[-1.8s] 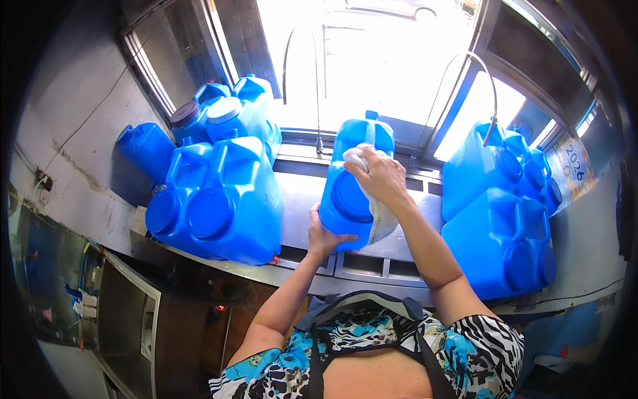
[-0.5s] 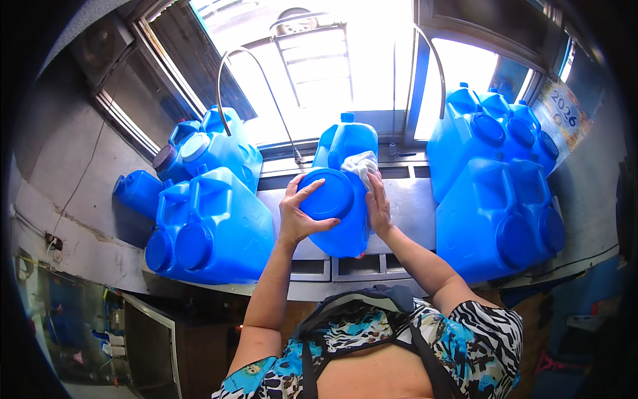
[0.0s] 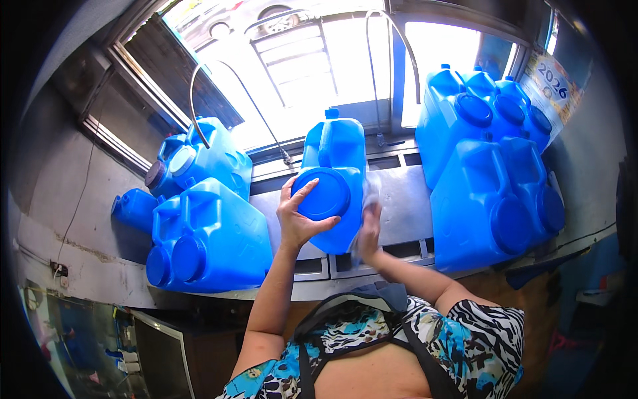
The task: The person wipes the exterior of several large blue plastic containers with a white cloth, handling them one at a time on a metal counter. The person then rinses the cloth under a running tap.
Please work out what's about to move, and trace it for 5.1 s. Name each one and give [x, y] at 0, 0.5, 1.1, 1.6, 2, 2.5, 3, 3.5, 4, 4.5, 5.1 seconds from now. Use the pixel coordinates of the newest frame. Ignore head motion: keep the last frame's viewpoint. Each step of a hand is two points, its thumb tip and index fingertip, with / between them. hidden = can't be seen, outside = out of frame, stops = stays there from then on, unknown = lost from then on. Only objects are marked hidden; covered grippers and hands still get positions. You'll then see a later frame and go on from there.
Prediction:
white cloth: [371, 195] [355, 121] [371, 228] [379, 205] [342, 235] [303, 240] [320, 198] [333, 166] [322, 183] [311, 168] [310, 205]
large blue plastic container: [332, 180] [342, 187] [339, 188] [342, 172] [334, 183] [316, 183] [338, 172] [362, 191] [354, 189] [374, 209] [383, 216]
left hand: [336, 221]/[316, 181] [327, 244]/[313, 202] [323, 249]/[307, 206] [372, 190]/[335, 158] [330, 186]/[315, 162] [271, 221]/[299, 207] [323, 201]/[330, 198] [352, 183]/[350, 173] [339, 195]/[338, 183] [327, 186]/[334, 181] [340, 186]/[349, 195]
right hand: [369, 204]/[364, 192] [361, 125]/[359, 118] [371, 222]/[366, 220] [386, 188]/[375, 183] [362, 215]/[350, 210] [308, 231]/[306, 227] [325, 137]/[329, 117] [361, 150]/[362, 136] [360, 171]/[358, 140] [414, 206]/[407, 172] [441, 220]/[439, 188]

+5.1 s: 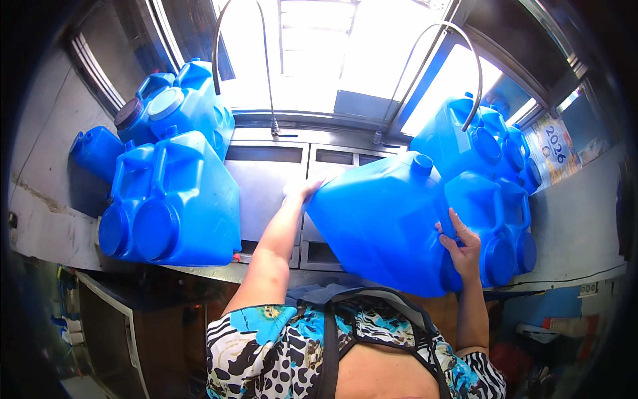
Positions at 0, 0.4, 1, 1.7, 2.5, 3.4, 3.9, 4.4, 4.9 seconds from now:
white cloth: [296, 188] [318, 213] [366, 234] [436, 189] [381, 225] [358, 226] [447, 226] [439, 179] [365, 264]
large blue plastic container: [384, 221] [382, 198] [387, 172] [386, 185] [369, 199] [356, 189] [413, 171] [414, 178] [416, 170]
left hand: [335, 176]/[339, 186] [333, 210]/[351, 215] [348, 198]/[379, 199] [375, 242]/[355, 162] [319, 256]/[341, 185] [314, 260]/[317, 185] [411, 215]/[404, 154] [340, 236]/[329, 210] [205, 244]/[144, 255]
right hand: [440, 240]/[448, 211] [417, 193]/[425, 162] [379, 173]/[396, 133] [440, 173]/[435, 157] [381, 220]/[380, 208] [350, 226]/[337, 228] [455, 227]/[458, 206] [418, 201]/[441, 172] [379, 266]/[369, 253]

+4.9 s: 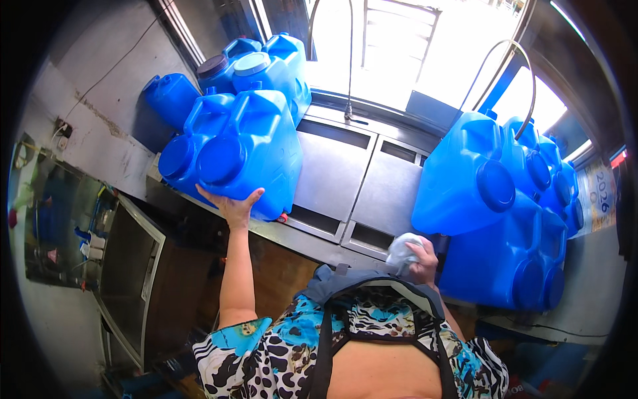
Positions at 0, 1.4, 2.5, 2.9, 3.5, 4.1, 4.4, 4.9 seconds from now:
white cloth: [403, 253] [374, 190] [406, 183] [418, 164] [411, 138] [431, 179] [404, 170] [381, 216]
large blue plastic container: [252, 155] [319, 172] [342, 192] [385, 177] [395, 160] [397, 164] [367, 166] [372, 161]
left hand: [261, 190]/[199, 185] [318, 224]/[298, 199] [284, 212]/[274, 209] [346, 177]/[346, 174] [393, 205]/[374, 142] [373, 206]/[371, 144] [322, 216]/[333, 151] [336, 217]/[329, 152]
right hand: [416, 259]/[409, 243] [390, 170]/[386, 166] [396, 181]/[390, 179] [414, 168]/[411, 161] [408, 146]/[403, 129] [415, 183]/[424, 162] [393, 175]/[391, 162] [382, 202]/[366, 198]

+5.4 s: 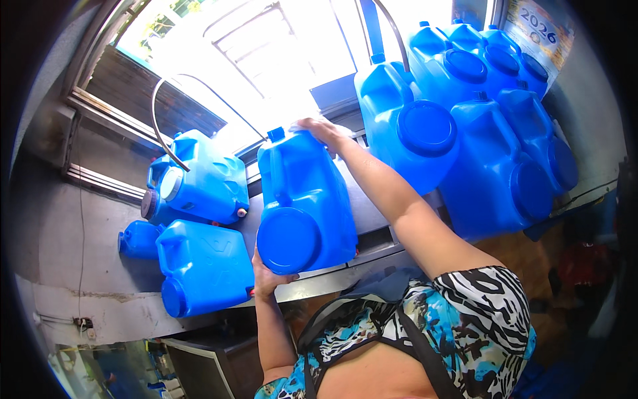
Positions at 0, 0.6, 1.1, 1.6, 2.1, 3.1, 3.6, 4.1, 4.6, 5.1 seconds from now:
white cloth: [311, 125] [366, 210] [309, 195] [263, 205] [300, 224] [319, 220] [302, 180] [290, 216] [295, 153] [297, 226]
large blue plastic container: [304, 202] [310, 179] [289, 150] [289, 150] [289, 150] [308, 180] [314, 197] [325, 200] [338, 216] [327, 220]
left hand: [298, 276]/[270, 230] [318, 242]/[279, 195] [284, 228]/[296, 202] [223, 225]/[215, 188] [266, 238]/[262, 218] [315, 207]/[325, 198] [307, 173]/[308, 163] [289, 209]/[293, 198] [287, 164]/[301, 153] [296, 222]/[308, 215]
right hand: [302, 127]/[303, 131] [357, 198]/[344, 206] [311, 256]/[287, 234] [274, 148]/[282, 150] [269, 195]/[266, 190] [303, 169]/[302, 136] [322, 180]/[308, 145] [362, 193]/[351, 161] [397, 212]/[387, 186] [371, 213]/[367, 182]

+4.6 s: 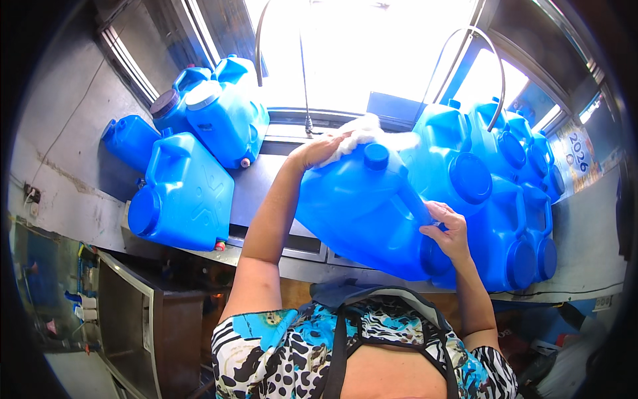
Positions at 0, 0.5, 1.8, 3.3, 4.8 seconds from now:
white cloth: [357, 136] [295, 203] [358, 142] [463, 208] [406, 204]
large blue plastic container: [369, 209] [361, 208] [357, 175] [383, 167] [390, 161]
left hand: [349, 140]/[358, 138] [297, 199]/[310, 198] [349, 220]/[321, 157] [394, 206]/[379, 153] [388, 203]/[355, 162]
right hand: [420, 230]/[423, 205] [403, 220]/[411, 193] [363, 161]/[355, 156] [482, 218]/[474, 198] [397, 221]/[399, 217]

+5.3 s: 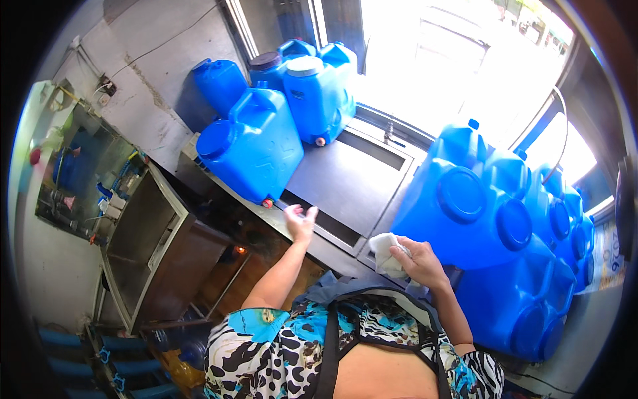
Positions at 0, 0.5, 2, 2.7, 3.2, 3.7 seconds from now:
white cloth: [388, 253] [216, 123] [317, 168] [346, 150] [343, 161] [369, 116]
large blue plastic container: [251, 147] [249, 148] [346, 154] [323, 159] [325, 161] [318, 162]
left hand: [321, 209]/[296, 200] [255, 175]/[205, 159] [323, 197]/[276, 154] [301, 198]/[263, 151] [299, 203]/[264, 153] [295, 188]/[260, 136]
right hand: [391, 248]/[388, 239] [218, 137]/[219, 118] [310, 191]/[301, 177] [321, 144]/[335, 136] [355, 145]/[347, 149] [357, 130]/[365, 116]

